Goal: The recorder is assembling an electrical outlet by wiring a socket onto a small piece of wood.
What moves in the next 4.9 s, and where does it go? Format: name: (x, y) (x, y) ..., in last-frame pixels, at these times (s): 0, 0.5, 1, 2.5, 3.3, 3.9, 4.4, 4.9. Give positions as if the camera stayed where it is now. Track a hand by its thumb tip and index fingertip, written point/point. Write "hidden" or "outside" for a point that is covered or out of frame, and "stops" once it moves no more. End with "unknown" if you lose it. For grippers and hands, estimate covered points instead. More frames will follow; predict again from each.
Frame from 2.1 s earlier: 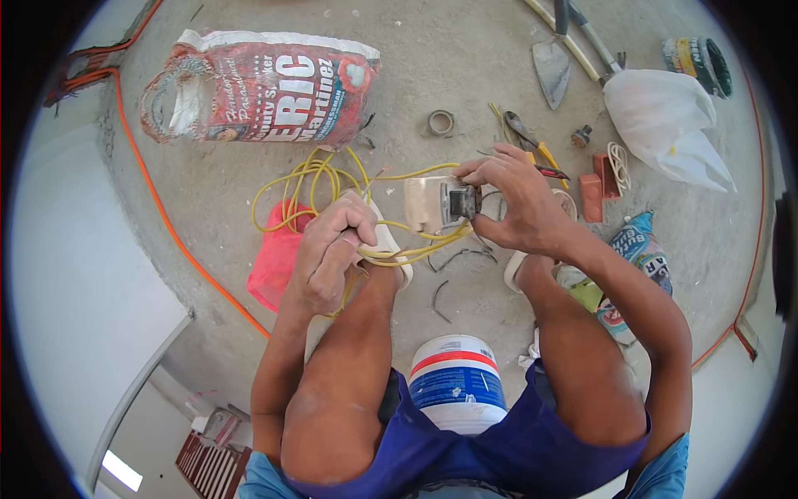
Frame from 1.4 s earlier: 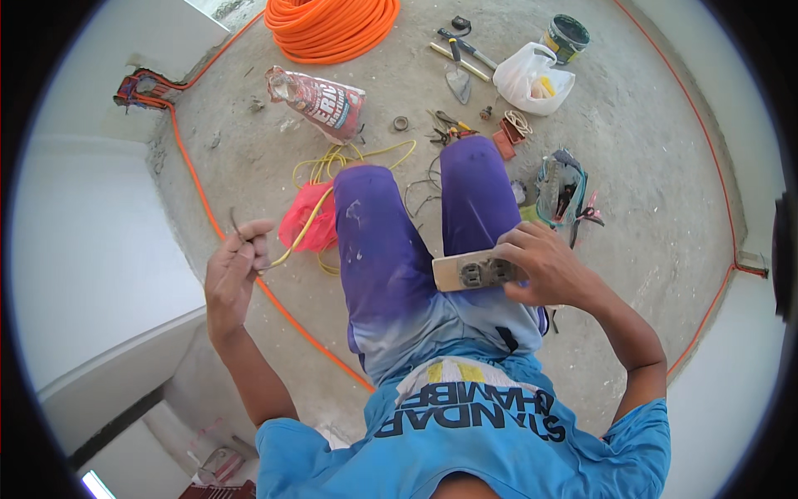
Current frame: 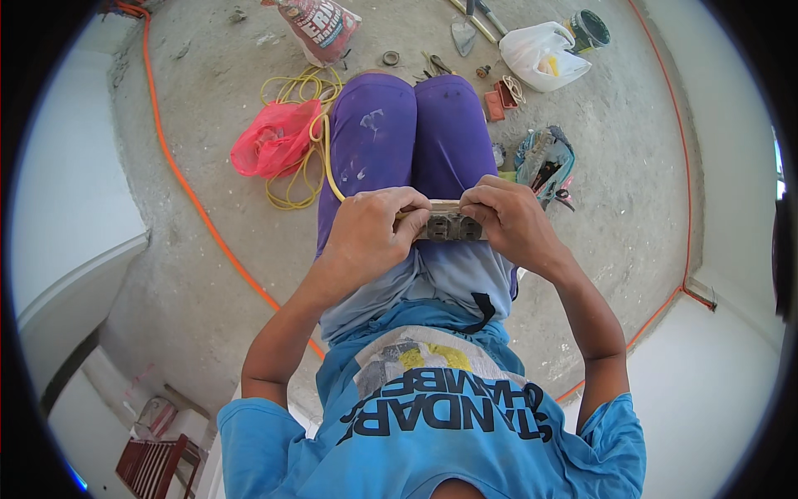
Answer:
yellow electrical cable: (327, 156) (327, 162) (326, 163) (326, 176) (331, 183) (332, 185) (338, 188) (342, 191)
left hand: (424, 215)/(419, 209) (424, 223)/(419, 217) (432, 221)/(432, 218) (436, 256)/(433, 238) (445, 254)/(442, 241) (449, 252)/(443, 238) (457, 247)/(442, 241) (447, 252)/(447, 235)
right hand: (468, 211)/(468, 207) (475, 213)/(475, 211) (479, 214)/(472, 208) (494, 255)/(475, 233) (492, 249)/(486, 238) (492, 249)/(486, 236) (493, 244)/(477, 238) (483, 227)/(477, 225)

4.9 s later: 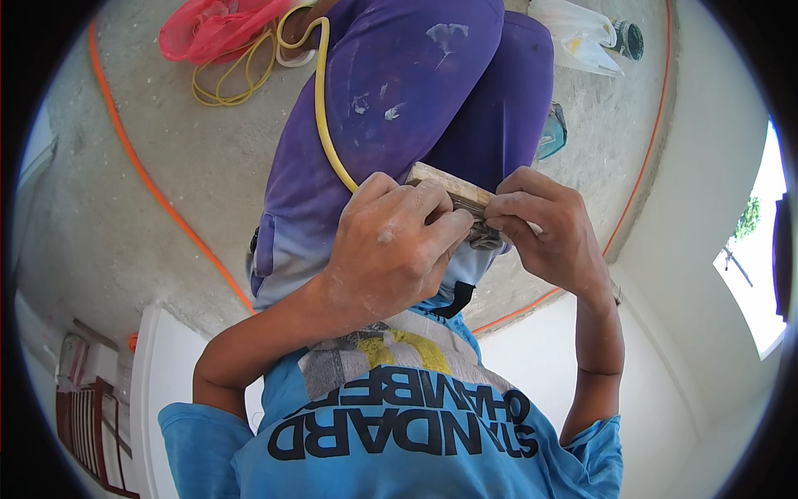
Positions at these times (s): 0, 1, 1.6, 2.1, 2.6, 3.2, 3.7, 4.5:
wooden board with socket: (469, 203) (462, 209) (469, 213) (471, 216) (469, 215) (466, 214) (463, 223) (457, 219)
yellow electrical cable: (319, 110) (323, 117) (325, 118) (315, 114) (294, 101) (297, 91) (296, 96) (293, 110)
left hand: (453, 238)/(463, 220) (446, 240)/(450, 229) (456, 240)/(456, 229) (448, 252)/(459, 234) (454, 248)/(467, 229) (443, 231)/(449, 217) (429, 242)/(440, 226) (429, 245)/(438, 226)
right hand: (501, 218)/(498, 217) (490, 229)/(490, 226) (494, 232)/(497, 230) (496, 232)/(497, 242) (491, 239)/(498, 231) (483, 246)/(489, 229) (488, 265)/(489, 244) (474, 253)/(479, 232)

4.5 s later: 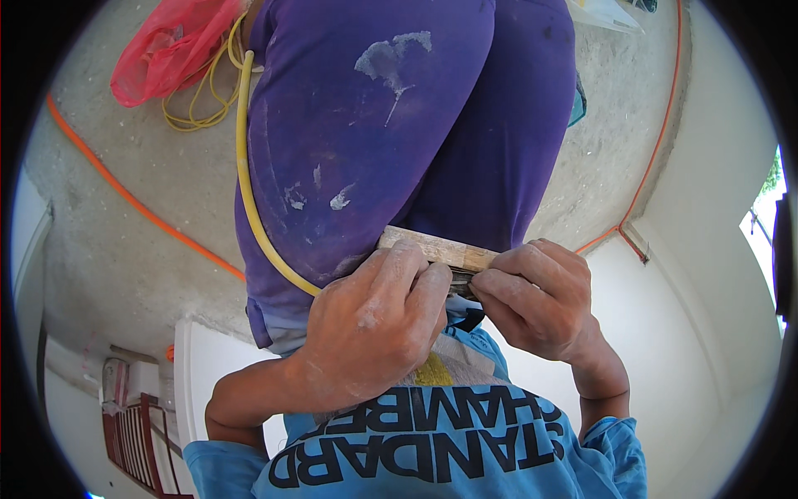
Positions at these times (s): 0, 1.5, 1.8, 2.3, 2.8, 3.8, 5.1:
wooden board with socket: (456, 259) (496, 271) (492, 270) (493, 266) (485, 266) (475, 265) (474, 249)
yellow electrical cable: (243, 168) (222, 147) (222, 139) (231, 146) (235, 144) (258, 157) (260, 231)
left hand: (426, 292)/(434, 275) (467, 312)/(441, 289) (472, 312)/(437, 288) (476, 314)/(429, 291) (460, 307)/(426, 282) (463, 304)/(449, 276) (399, 283)/(393, 268)
right hand: (478, 294)/(481, 277) (485, 300)/(492, 291) (481, 306)/(491, 300) (481, 307)/(489, 297) (457, 307)/(462, 299) (476, 299)/(478, 289) outside

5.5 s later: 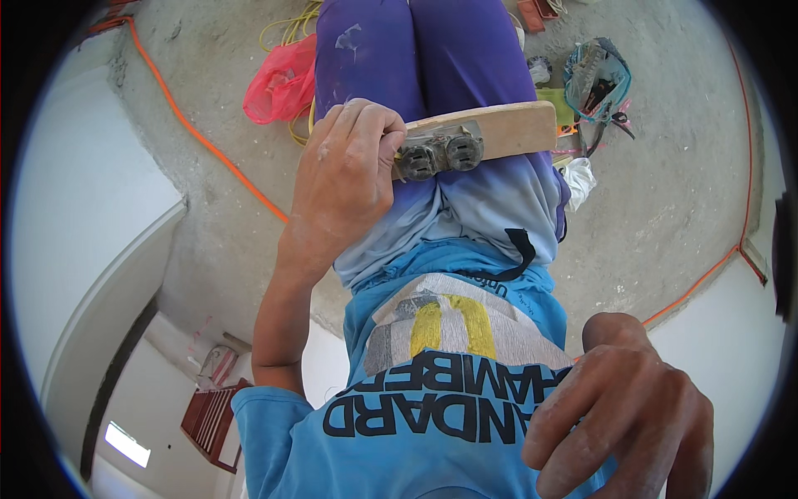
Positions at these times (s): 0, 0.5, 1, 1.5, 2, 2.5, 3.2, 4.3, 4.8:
wooden board with socket: (466, 140) (460, 137) (452, 143) (444, 142) (436, 147) (448, 131) (441, 152) (427, 148) (427, 148)
yellow electrical cable: (311, 120) (309, 121) (311, 118) (305, 123) (307, 124) (302, 117) outside (310, 125) (310, 125)
black and orange screwdriver: (567, 130) (567, 130) (567, 130) (567, 130) (567, 130) (567, 130) (567, 130) (605, 150) outside
left hand: (394, 135)/(392, 132) (410, 125)/(407, 124) (415, 118)/(412, 121) (418, 139)/(416, 132) (430, 158)/(425, 145) (433, 149)/(414, 130) (391, 155)/(370, 156) (600, 204)/(595, 177) (501, 41)/(472, 52)

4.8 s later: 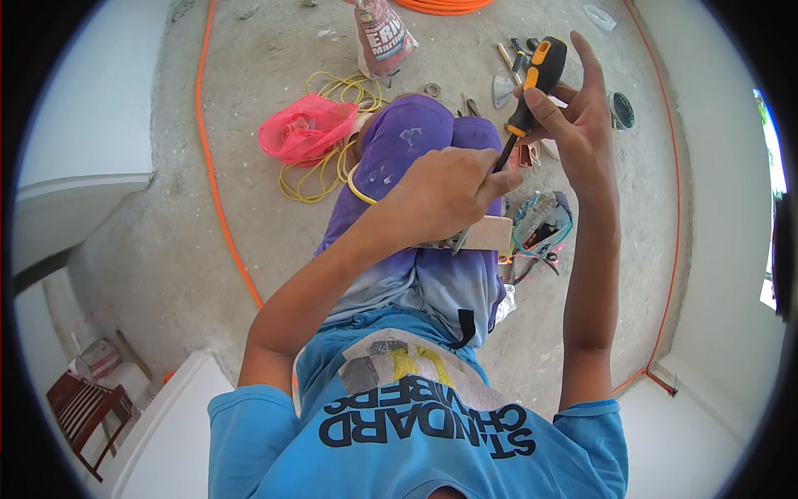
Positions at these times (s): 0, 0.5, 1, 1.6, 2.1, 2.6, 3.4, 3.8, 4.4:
wooden board with socket: (471, 235) (457, 238) (452, 238) (448, 236) (447, 237) (444, 238) (445, 238) (443, 237) (449, 231)
black and orange screwdriver: (514, 135) (523, 159) (501, 142) (471, 124) (477, 120) (478, 120) (494, 129) (465, 124) (457, 126)
left hand: (512, 181)/(487, 180) (440, 270)/(436, 229) (440, 270)/(441, 229) (442, 260)/(438, 226) (447, 258)/(442, 226) (448, 256)/(444, 226) (449, 259)/(445, 227) (447, 260)/(444, 226) (446, 266)/(442, 232)
right hand: (529, 84)/(569, 39) (555, 120)/(572, 55) (522, 96)/(528, 30) (436, 28)/(466, 39) (448, 45)/(476, 50) (460, 56)/(476, 54) (477, 63)/(514, 57) (443, 75)/(483, 64) (424, 7)/(437, 30)

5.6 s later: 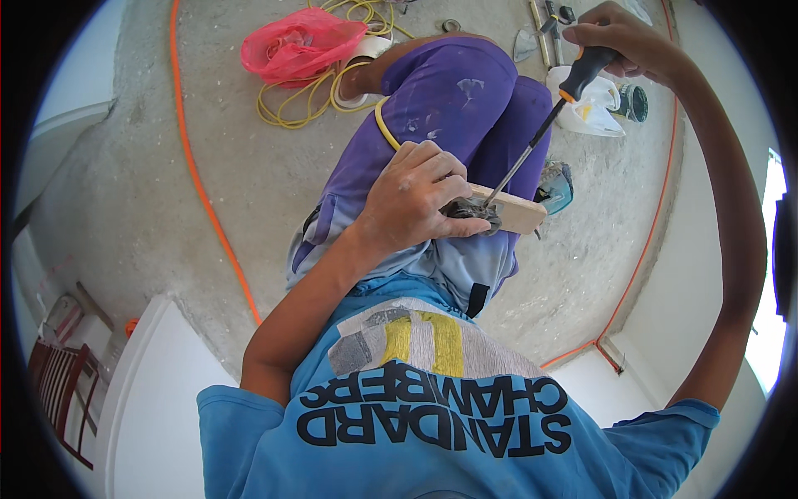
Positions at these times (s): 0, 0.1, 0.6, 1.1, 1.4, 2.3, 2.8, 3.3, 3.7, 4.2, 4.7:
wooden board with socket: (486, 210) (491, 213) (490, 206) (496, 210) (492, 211) (477, 221) (468, 225) (468, 214) (465, 213) (462, 214) (478, 216)
yellow electrical cable: (378, 112) (384, 113) (383, 114) (382, 116) (379, 123) (377, 132) stops
black and orange screwdriver: (562, 102) (570, 108) (652, 198) (443, 288) (452, 288) stops
left hand: (487, 232)/(471, 197) (485, 231)/(468, 196) (474, 224)/(464, 182) (465, 207)/(464, 194) (463, 209)/(465, 202) (464, 234)/(459, 225) (457, 243)/(456, 237) (455, 229)/(458, 221) (457, 232)/(458, 223) (449, 242)/(455, 235) (458, 239)/(464, 230)
right hand: (603, 54)/(604, 67) (588, 50)/(598, 58) (721, 190)/(694, 163) (475, 300)/(477, 286) (522, 237)/(517, 218) (492, 230)/(485, 223) (481, 249)/(479, 235) (480, 235)/(480, 227) (490, 234)/(482, 228) (478, 229)/(480, 221) (494, 223)/(499, 216)

